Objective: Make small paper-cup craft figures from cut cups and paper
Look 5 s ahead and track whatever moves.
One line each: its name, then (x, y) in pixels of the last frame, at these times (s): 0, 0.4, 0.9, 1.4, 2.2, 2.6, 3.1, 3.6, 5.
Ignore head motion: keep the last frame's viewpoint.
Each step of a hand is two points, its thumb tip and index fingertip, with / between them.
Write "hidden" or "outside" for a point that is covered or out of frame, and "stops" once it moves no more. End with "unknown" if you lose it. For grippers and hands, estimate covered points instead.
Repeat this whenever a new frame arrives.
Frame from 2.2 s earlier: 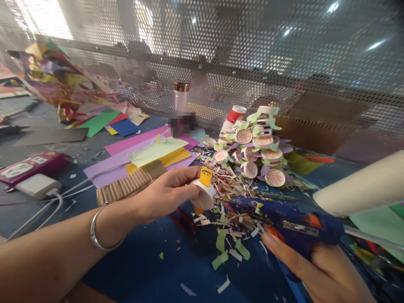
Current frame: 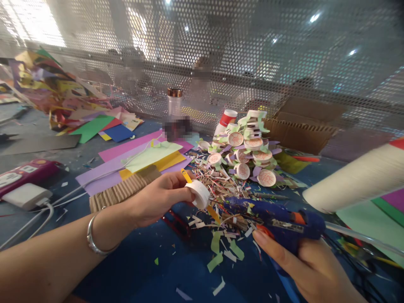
white cup-base figure with yellow head and tail: (198, 194) (198, 193) (198, 192) (196, 191) (198, 196) (196, 199) (194, 204) (197, 214) (198, 221)
blue hot glue gun: (283, 221) (282, 221) (282, 222) (328, 205) (300, 230) (295, 226) stops
light green paper leg: hidden hidden hidden hidden hidden hidden (226, 213) (217, 222) (215, 220)
left hand: (201, 197)/(202, 193) (199, 199)/(201, 193) (199, 197)/(200, 193) (197, 195)/(196, 197) (193, 192)/(189, 195) (196, 193)/(197, 187) (193, 199)/(199, 190) (196, 208)/(209, 194) (197, 215)/(211, 200)
right hand: (254, 234)/(256, 246) (255, 231)/(243, 229) (255, 232)/(246, 224) (291, 208)/(311, 240) (289, 228)/(303, 242) (222, 226)/(222, 227) (236, 222)/(227, 220) (236, 240)/(222, 235) (235, 245)/(218, 239)

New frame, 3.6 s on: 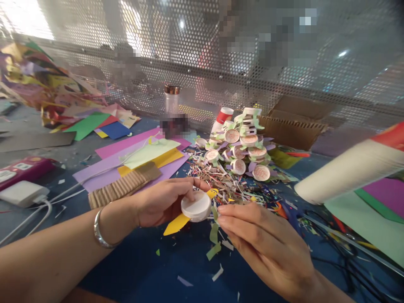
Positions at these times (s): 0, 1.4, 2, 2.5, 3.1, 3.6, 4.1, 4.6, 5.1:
white cup-base figure with yellow head and tail: (196, 206) (197, 213) (197, 211) (197, 195) (198, 197) (200, 199) (205, 209) (206, 214) (207, 215)
light green paper leg: (234, 240) (234, 240) (234, 240) (234, 240) hidden hidden (222, 230) (221, 224) (219, 227)
light green paper leg: (215, 213) (214, 211) (214, 210) (216, 195) (217, 197) (218, 199) (226, 209) (224, 213) (225, 214)
left hand: (195, 201)/(208, 188) (196, 207)/(209, 194) (197, 207)/(211, 194) (194, 194)/(198, 182) (196, 196)/(198, 185) (197, 198)/(198, 187) (201, 207)/(205, 193) (206, 210)/(208, 197) (206, 213)/(209, 198)
right hand: (233, 228)/(220, 224) (232, 233)/(217, 227) (231, 230)/(217, 219) (238, 223)/(236, 227) (233, 235)/(237, 240) (232, 227)/(238, 238) (221, 230)/(224, 234) (219, 227)/(221, 230) (220, 226)/(223, 227)

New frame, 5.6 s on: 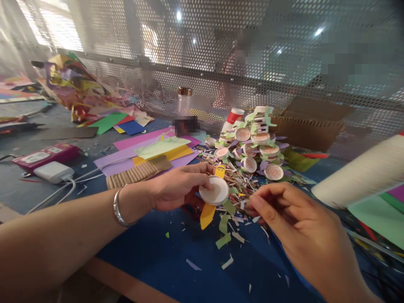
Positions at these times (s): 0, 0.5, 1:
white cup-base figure with yellow head and tail: (214, 191) (223, 210) (231, 202)
light green paper leg: (229, 206) (224, 231) hidden
left hand: (217, 187)/(215, 177) (221, 216)/(238, 186) (229, 210)/(224, 194)
right hand: (254, 196)/(254, 201) (236, 201)/(238, 193) (248, 203)/(247, 193)

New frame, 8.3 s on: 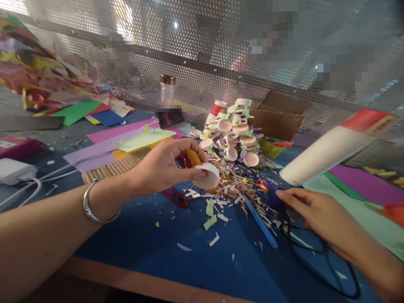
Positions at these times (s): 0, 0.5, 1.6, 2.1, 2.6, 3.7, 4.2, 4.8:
white cup-base figure with yellow head and tail: (206, 176) (200, 173) (200, 170) (204, 187) (209, 204) (202, 195) (202, 198) (195, 175)
blue hot glue gun: (273, 193) (265, 188) stops
light green paper leg: (210, 207) (210, 207) (211, 211) (223, 194) hidden (218, 204) (217, 206) (215, 184)
left hand: (209, 174)/(203, 163) (207, 166)/(203, 160) (206, 167)/(204, 160) (207, 182)/(208, 174) (216, 201)/(215, 191) (214, 191)/(213, 184) (213, 195)/(212, 187) (203, 169)/(203, 166)
right hand: (271, 193)/(276, 202) (214, 202)/(217, 202) (212, 204)/(214, 210) (223, 194)/(224, 185) (216, 198)/(214, 177) (219, 204)/(222, 211) (216, 208)/(219, 213) (220, 203)/(221, 203)

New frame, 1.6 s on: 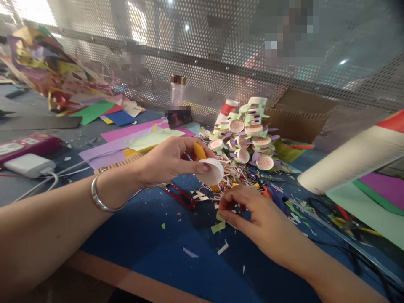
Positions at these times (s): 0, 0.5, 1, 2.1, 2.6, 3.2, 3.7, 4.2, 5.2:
white cup-base figure with yellow head and tail: (210, 172) (213, 190) (219, 209) (211, 198) (211, 202) (204, 176) (203, 180) (203, 182) (203, 212)
light green paper leg: (220, 215) (234, 199) hidden (229, 210) (228, 212) (226, 188) (224, 191) (223, 196) (212, 235)
light green paper leg: (218, 226) (218, 226) (218, 226) (218, 226) (218, 226) (218, 226) (218, 226) (215, 231) (223, 219)
left hand: (215, 169)/(213, 161) (216, 185)/(218, 176) (226, 206)/(225, 195) (224, 195)/(223, 187) (223, 200)/(222, 190) (212, 170)/(212, 167) (210, 173)/(212, 168) (212, 180)/(213, 173) (217, 221)/(216, 199)
right hand: (221, 208)/(223, 215) (233, 199)/(234, 189) (226, 203)/(224, 180) (229, 210)/(232, 218) (226, 213)/(229, 219) (230, 208)/(231, 208) (219, 228)/(222, 232) (220, 227)/(216, 227) (224, 220)/(229, 227)

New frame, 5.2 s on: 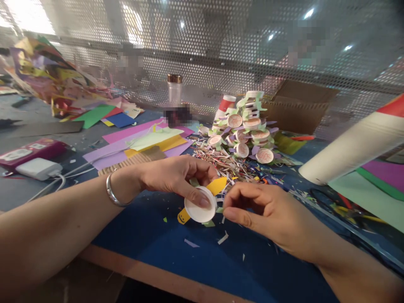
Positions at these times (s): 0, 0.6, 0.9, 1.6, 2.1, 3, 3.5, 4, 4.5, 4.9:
white cup-base figure with yellow head and tail: (201, 205) (203, 211) (203, 210) (205, 218) (209, 205) (215, 176) (214, 164) (218, 169) (215, 163) (217, 169)
light green paper leg: hidden (196, 187) (197, 186) (199, 193) (200, 182) hidden hidden hidden (211, 146) (207, 156)
light green paper leg: (209, 224) (210, 231) (210, 230) (211, 239) (214, 221) (217, 196) (219, 185) (224, 188) hidden hidden
light green paper leg: (220, 210) (220, 216) (222, 215) (224, 222) (226, 204) (228, 179) (226, 168) hidden hidden hidden
left hand: (214, 212)/(213, 192) (217, 219)/(221, 187) (214, 218)/(220, 187) (217, 225)/(225, 191) (220, 212)/(226, 172) (214, 184)/(213, 165) (218, 175)/(214, 161) (230, 177)/(219, 168) (218, 173)/(205, 146) (215, 177)/(208, 150)
right hand: (221, 211)/(227, 218) (216, 217)/(218, 219) (216, 216)/(212, 213) (217, 231)/(204, 212) (222, 215)/(214, 206) (239, 174)/(232, 174) (233, 177)/(229, 176) (225, 182)/(221, 185) (238, 172)/(237, 175) (247, 171)/(247, 177)

